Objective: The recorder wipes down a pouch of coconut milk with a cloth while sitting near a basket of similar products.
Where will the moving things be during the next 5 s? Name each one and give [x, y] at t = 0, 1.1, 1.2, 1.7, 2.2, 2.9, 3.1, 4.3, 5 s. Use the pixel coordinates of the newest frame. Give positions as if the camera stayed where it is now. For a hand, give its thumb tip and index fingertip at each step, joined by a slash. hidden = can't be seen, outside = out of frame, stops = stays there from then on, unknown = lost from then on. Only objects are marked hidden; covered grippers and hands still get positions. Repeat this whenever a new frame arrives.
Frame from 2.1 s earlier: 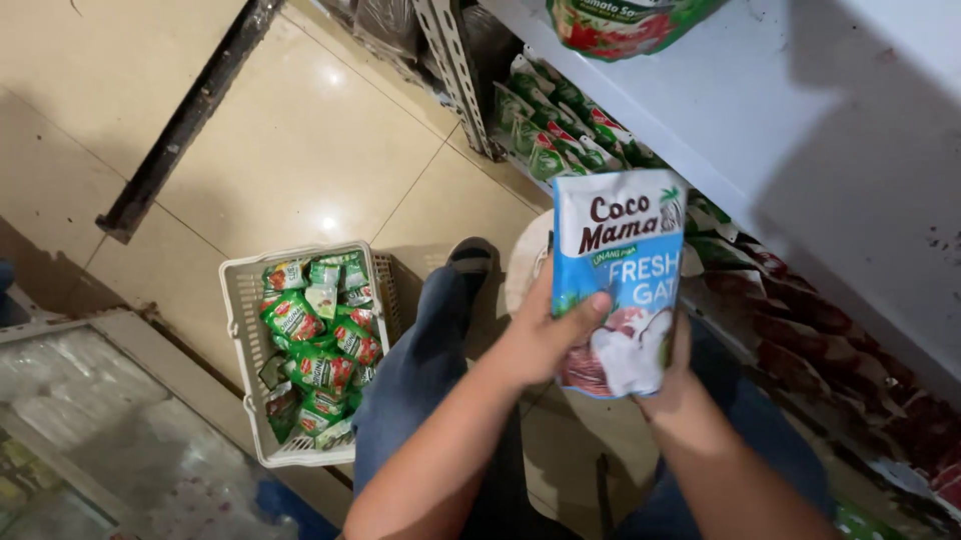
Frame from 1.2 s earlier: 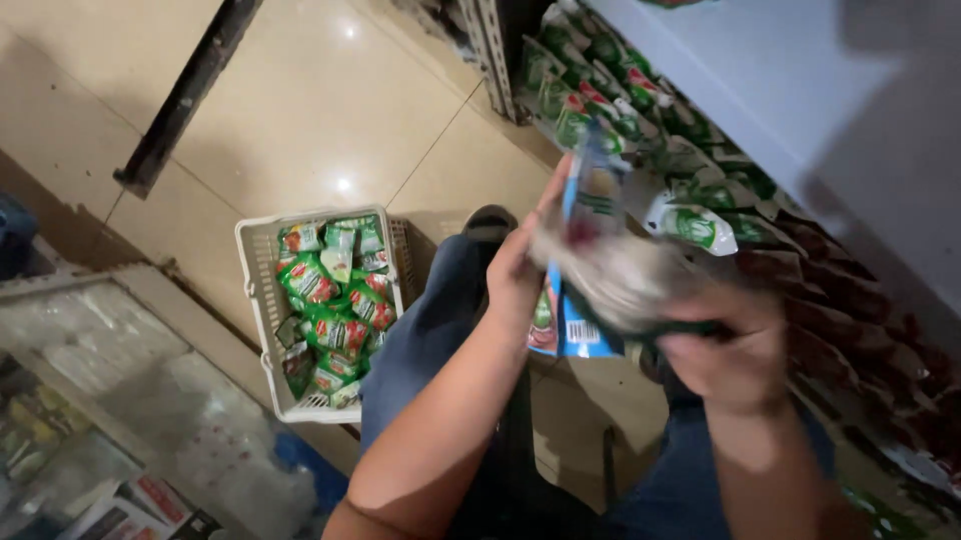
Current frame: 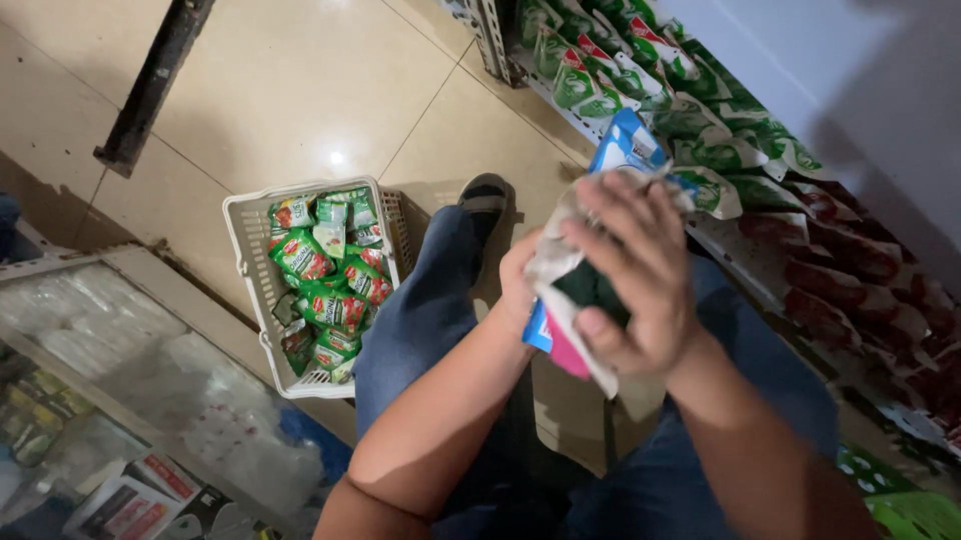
blue coconut milk pouch: [604, 202] [610, 211] [606, 202] [575, 215] [509, 179] [534, 179] [536, 177] [533, 173] [545, 166]
white, pink and green cloth: [586, 282] [542, 335] [558, 327] [618, 227] [577, 325] [577, 331] [593, 328] [602, 304] [618, 290]
left hand: [552, 240]/[572, 236] [531, 226]/[606, 213] [541, 230]/[587, 212] [533, 232]/[595, 205] [459, 182]/[490, 149] [502, 193]/[496, 133] [500, 193]/[501, 127] [483, 190]/[510, 143] [509, 182]/[527, 139]
right hand: [591, 310]/[566, 217] [531, 387]/[527, 295] [562, 362]/[553, 257] [628, 230]/[639, 135] [562, 329]/[566, 269] [563, 321]/[558, 250] [573, 311]/[567, 254] [591, 282]/[615, 209] [608, 267]/[616, 216]

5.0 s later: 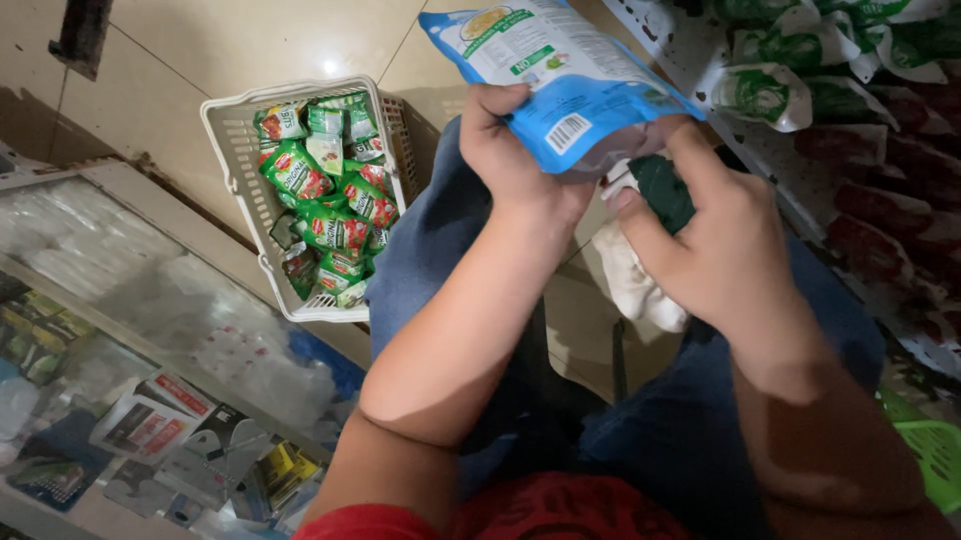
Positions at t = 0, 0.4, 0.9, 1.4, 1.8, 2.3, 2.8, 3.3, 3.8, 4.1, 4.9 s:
blue coconut milk pouch: [559, 78] [554, 77] [574, 81] [595, 77] [627, 84] [635, 93] [600, 82] [630, 91] [630, 97] [603, 83] [541, 62]
white, pink and green cloth: [643, 233] [633, 223] [648, 228] [609, 255] [627, 251] [623, 263] [655, 239] [627, 253] [626, 254] [689, 265] [623, 196]
left hand: [514, 99]/[537, 43] [497, 89]/[523, 42] [515, 92]/[547, 45] [518, 87]/[545, 51] [544, 96]/[573, 56] [552, 93]/[585, 57] [515, 75]/[558, 37] [542, 84]/[582, 49] [546, 87]/[583, 49] [524, 78]/[564, 30] [517, 101]/[546, 21]
right hand: [632, 204]/[647, 141] [622, 196]/[647, 127] [640, 197]/[661, 142] [594, 232]/[594, 143] [617, 231]/[632, 146] [610, 239]/[606, 154] [640, 208]/[663, 126] [614, 234]/[634, 137] [613, 233]/[610, 146] [674, 283]/[695, 176] [604, 201]/[632, 133]

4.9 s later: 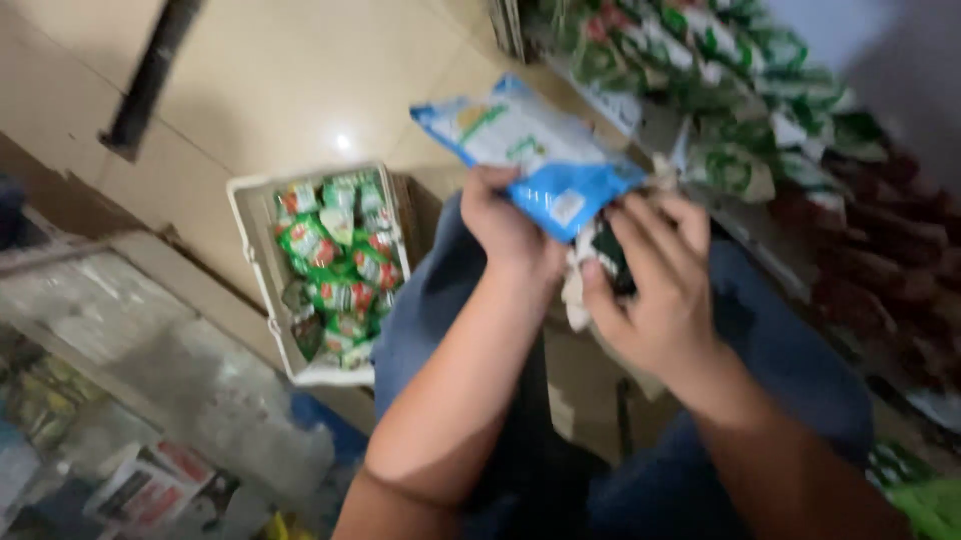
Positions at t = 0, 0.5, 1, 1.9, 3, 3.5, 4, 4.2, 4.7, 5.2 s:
blue coconut milk pouch: [533, 150] [528, 159] [526, 154] [519, 134] [620, 201] [610, 241] [560, 177] [592, 162] [693, 205] [638, 219]
white, pink and green cloth: [604, 262] [598, 278] [609, 278] [696, 291] [636, 245] hidden hidden hidden [628, 335] [684, 282]
left hand: [513, 181]/[536, 117] [537, 174]/[539, 148] [553, 173]/[539, 153] [530, 220]/[558, 130] [590, 303]/[614, 171] [597, 264]/[613, 182] [550, 193]/[552, 176] [538, 234]/[563, 209] [657, 234]/[664, 147] [623, 201]/[625, 117]
right hand: [588, 266]/[608, 210] [580, 271]/[591, 225] [599, 265]/[602, 224] [650, 310]/[680, 228] [621, 271]/[613, 210] unknown

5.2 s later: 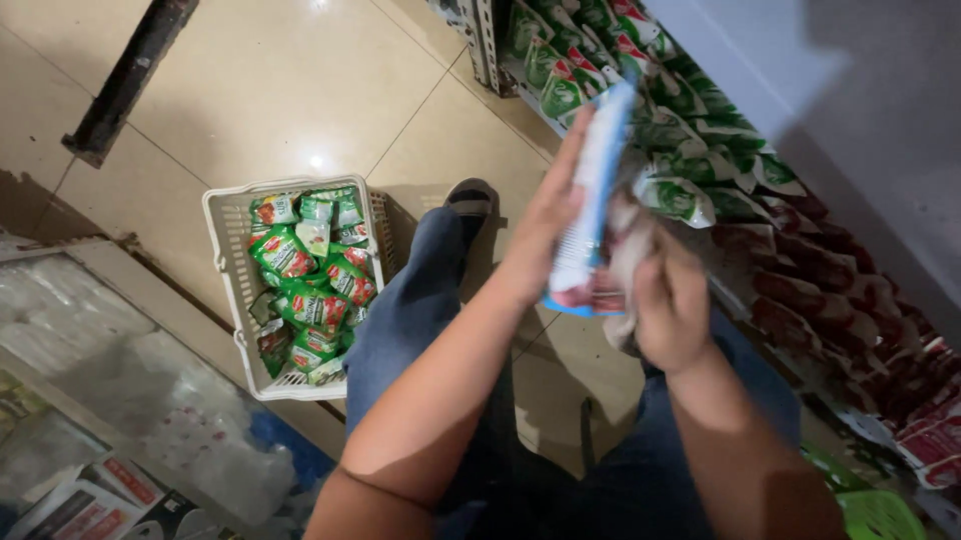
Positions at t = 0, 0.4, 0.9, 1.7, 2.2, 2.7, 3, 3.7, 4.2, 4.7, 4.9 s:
blue coconut milk pouch: [592, 202] [590, 244] [616, 187] [572, 263] [577, 268] [596, 286] [592, 248] [584, 264] [590, 216] [564, 237] [551, 218]
white, pink and green cloth: [628, 258] [643, 199] [580, 268] [654, 231] [676, 235] [699, 218] [708, 213] [663, 216] [601, 272] [673, 232] [654, 215]
left hand: [579, 186]/[585, 115] [569, 203]/[601, 208] [561, 241]/[572, 222] [549, 232]/[589, 226] [557, 224]/[616, 229] [580, 239]/[643, 230] [557, 186]/[636, 160] [567, 193]/[612, 220] [536, 206]/[580, 221] [502, 233]/[574, 235] [494, 230]/[568, 227]
right hand: [644, 272]/[618, 280] [636, 231]/[617, 149] [538, 360]/[519, 286] [644, 274]/[645, 206] [664, 232]/[676, 179] [704, 199]/[733, 151] [679, 201]/[743, 159] [646, 216]/[660, 165] [567, 342]/[563, 277] [669, 224]/[678, 184] [621, 265]/[631, 206]

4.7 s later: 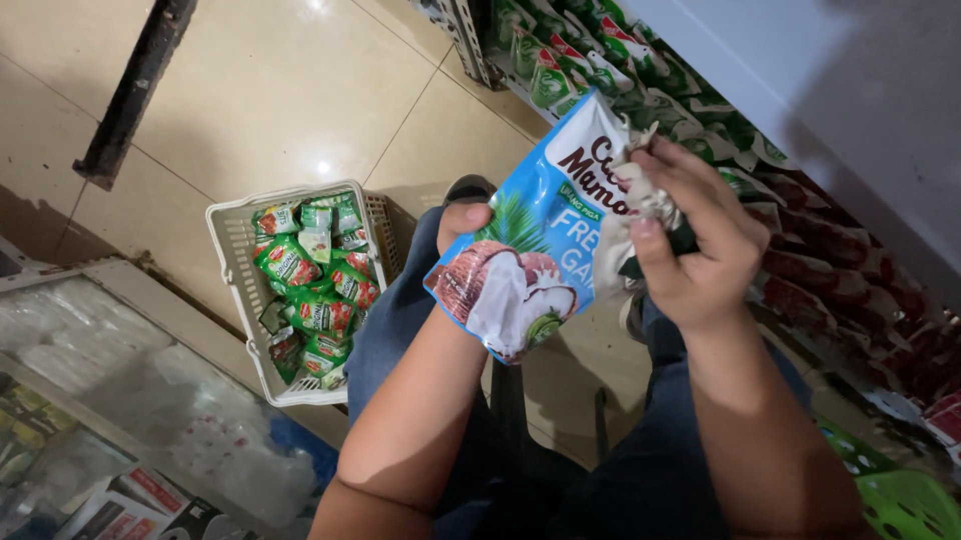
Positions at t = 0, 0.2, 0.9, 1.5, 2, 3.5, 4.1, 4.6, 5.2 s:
blue coconut milk pouch: [544, 233] [526, 215] [545, 213] [572, 236] [552, 245] [590, 231] [590, 188] [580, 199] [563, 196]
white, pink and green cloth: [638, 222] [613, 207] [612, 219] [622, 200] [587, 225] [610, 189] [614, 307] [686, 231] [635, 208]
left hand: [480, 234]/[554, 230] [471, 233]/[545, 222] [501, 211]/[565, 184] [558, 227]/[615, 124] [539, 226]/[563, 125] [579, 184]/[564, 141] [559, 175]/[559, 127] [512, 180]/[553, 164] [527, 215]/[557, 178]
right hand: [632, 215]/[640, 171] [584, 262]/[591, 199] [596, 252]/[601, 196] [614, 212]/[617, 166] [582, 250]/[565, 200] [603, 202]/[601, 153] [618, 252]/[614, 175] [643, 278]/[618, 200] [609, 216]/[639, 147]

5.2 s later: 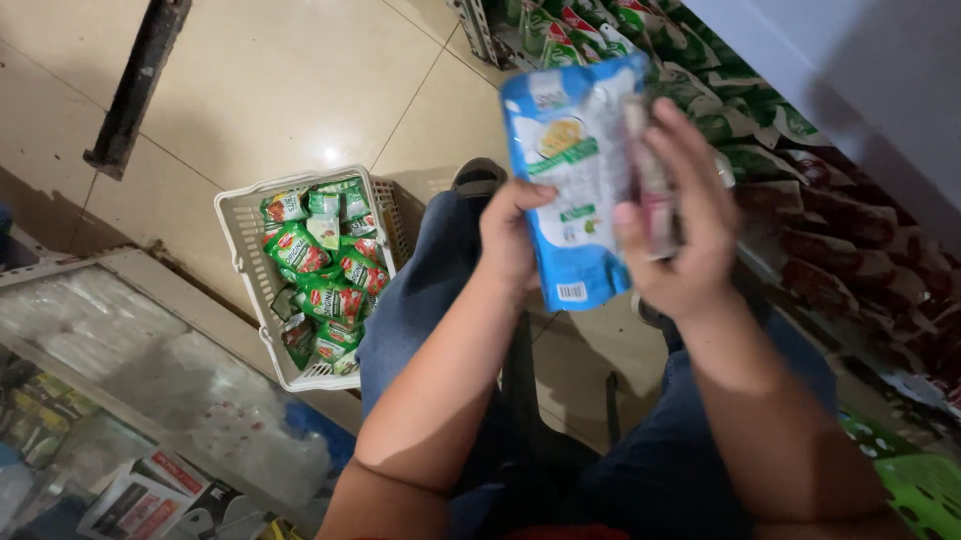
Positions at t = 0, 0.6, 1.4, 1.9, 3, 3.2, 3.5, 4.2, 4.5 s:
blue coconut milk pouch: [578, 180] [587, 203] [585, 184] [543, 165] [627, 149] [610, 256] [583, 328] [536, 175] [545, 141]
white, pink and green cloth: [655, 187] [619, 215] [631, 278] [584, 284] [592, 253] [618, 164] [588, 193] [573, 194] [518, 268]
left hand: [541, 199]/[571, 162] [548, 207]/[577, 184] [472, 142]/[582, 143] [470, 163]/[514, 137] [566, 165]/[636, 170] [574, 165]/[642, 165] [582, 195]/[609, 193] [509, 136]/[502, 97] [501, 132]/[513, 149]
right hand: [627, 196]/[660, 125] [613, 262]/[587, 212] [615, 322]/[586, 288] [569, 318]/[544, 285] [578, 322]/[551, 214] [599, 182]/[614, 99] [536, 280]/[534, 163] [559, 224]/[563, 140] [526, 318]/[495, 238]

